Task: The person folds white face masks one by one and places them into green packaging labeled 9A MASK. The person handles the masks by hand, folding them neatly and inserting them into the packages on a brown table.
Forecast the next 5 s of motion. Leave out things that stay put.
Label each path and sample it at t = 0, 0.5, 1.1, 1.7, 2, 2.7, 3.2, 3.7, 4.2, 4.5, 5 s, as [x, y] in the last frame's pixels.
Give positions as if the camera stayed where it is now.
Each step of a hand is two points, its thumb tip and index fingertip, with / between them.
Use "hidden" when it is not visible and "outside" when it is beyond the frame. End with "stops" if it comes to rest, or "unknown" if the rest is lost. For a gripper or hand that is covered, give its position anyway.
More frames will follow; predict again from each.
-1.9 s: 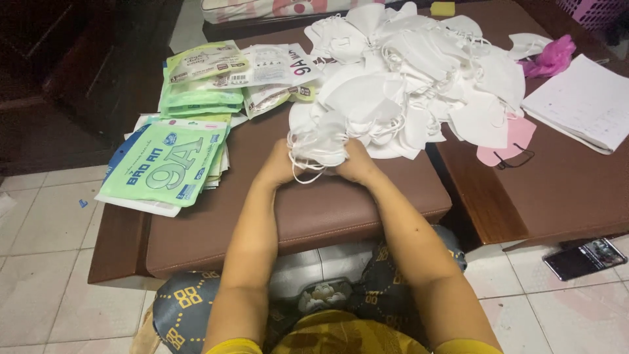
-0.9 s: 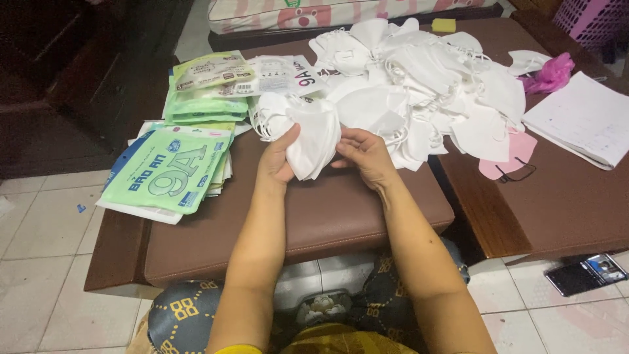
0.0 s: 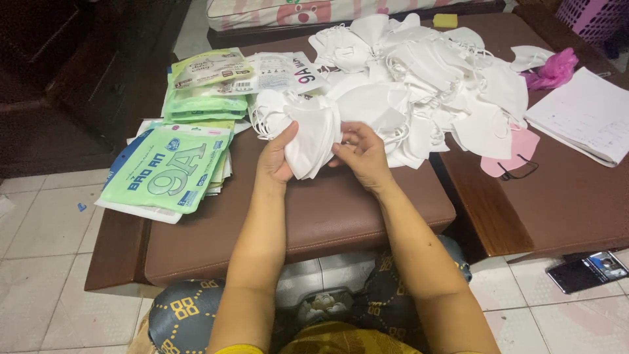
left hand: [304, 122]/[309, 110] [304, 122]/[309, 110] [302, 123]/[306, 110] [303, 122]/[307, 110] [302, 123]/[305, 111] [305, 123]/[306, 110] [305, 124]/[306, 110] [307, 124]/[307, 110] [307, 125]/[306, 111] [309, 125]/[299, 115] [289, 137]/[284, 118]
right hand: [332, 145]/[337, 127] [333, 144]/[333, 136] [336, 140]/[335, 134] [335, 144]/[339, 128] [327, 151]/[332, 136] [335, 144]/[338, 129] [336, 145]/[351, 117] [338, 146]/[335, 138] [334, 148]/[341, 129] [319, 149]/[326, 134] [318, 158]/[323, 143]

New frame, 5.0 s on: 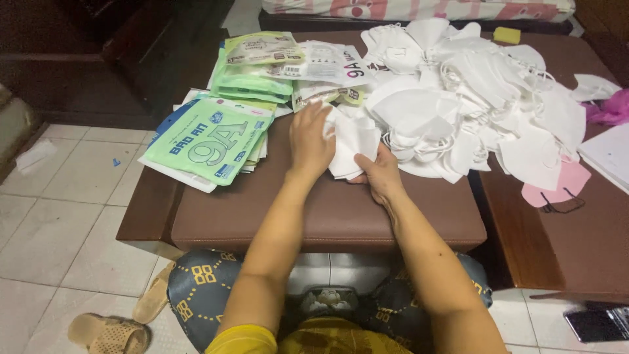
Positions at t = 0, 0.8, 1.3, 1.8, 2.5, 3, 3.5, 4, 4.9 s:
stack of white face masks: [351, 141] [340, 139] [422, 102] [415, 108] [404, 112] [336, 201] [332, 208] [334, 219] [352, 190]
green Bao An 9A package: [209, 138] [202, 129] [322, 163] [335, 178] [313, 158] [317, 150] [320, 148] [312, 156] [306, 144]
left hand: [331, 129]/[330, 109] [227, 147]/[231, 149] [320, 198]/[327, 201] [331, 163]/[335, 154] [357, 156]/[344, 156] [326, 179]/[326, 170] [328, 177]/[329, 167] [333, 183]/[327, 171] [318, 162]/[320, 149]
right hand: [355, 154]/[362, 140] [354, 156]/[359, 139] [425, 129]/[439, 122] [419, 128]/[431, 119] [418, 130]/[425, 117] [369, 186]/[352, 173] [357, 189]/[339, 175] [348, 195]/[336, 187] [373, 174]/[365, 160]

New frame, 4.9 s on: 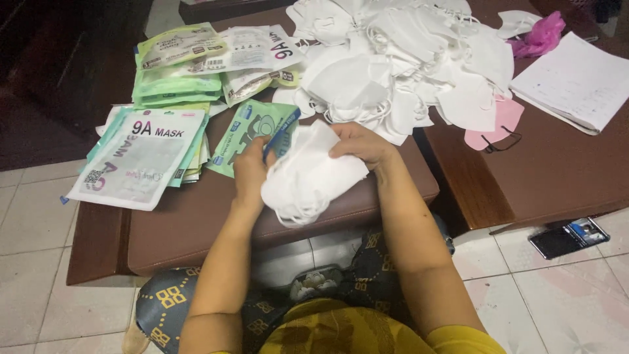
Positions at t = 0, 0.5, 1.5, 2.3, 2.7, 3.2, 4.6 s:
stack of white face masks: [310, 174] [317, 150] hidden hidden hidden hidden hidden
green Bao An 9A package: [254, 138] [252, 142] [267, 163] [270, 152] [283, 180] [301, 144] [231, 16]
left hand: [270, 153]/[270, 139] [276, 138]/[275, 132] [312, 158]/[312, 151] [247, 180]/[259, 161] [247, 176]/[251, 189] [295, 187]/[290, 183] [232, 116]/[238, 115]
right hand: [326, 154]/[315, 141] [336, 141]/[330, 125] [304, 185]/[297, 183] [307, 147]/[323, 100] [307, 148]/[304, 141] [337, 107]/[331, 112] [261, 19]/[261, 15]

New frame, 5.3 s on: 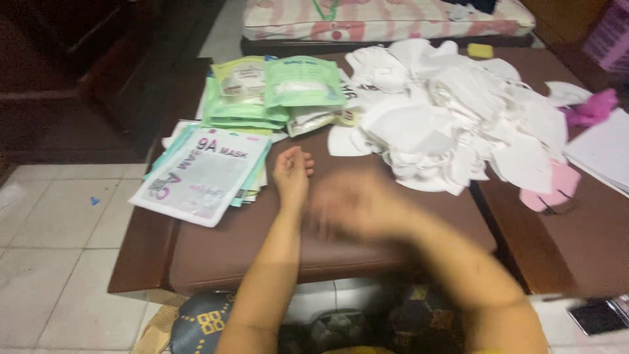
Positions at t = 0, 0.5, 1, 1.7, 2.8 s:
white folded face mask: [405, 126] [400, 131] [394, 126] [313, 141] [347, 149]
white folded face mask: [349, 141] [349, 141] [349, 141] [349, 141] [347, 159]
left hand: [301, 152]/[300, 149] [362, 137]/[355, 136] [347, 125]/[346, 123] [298, 134]/[292, 126] [338, 135]/[330, 130]

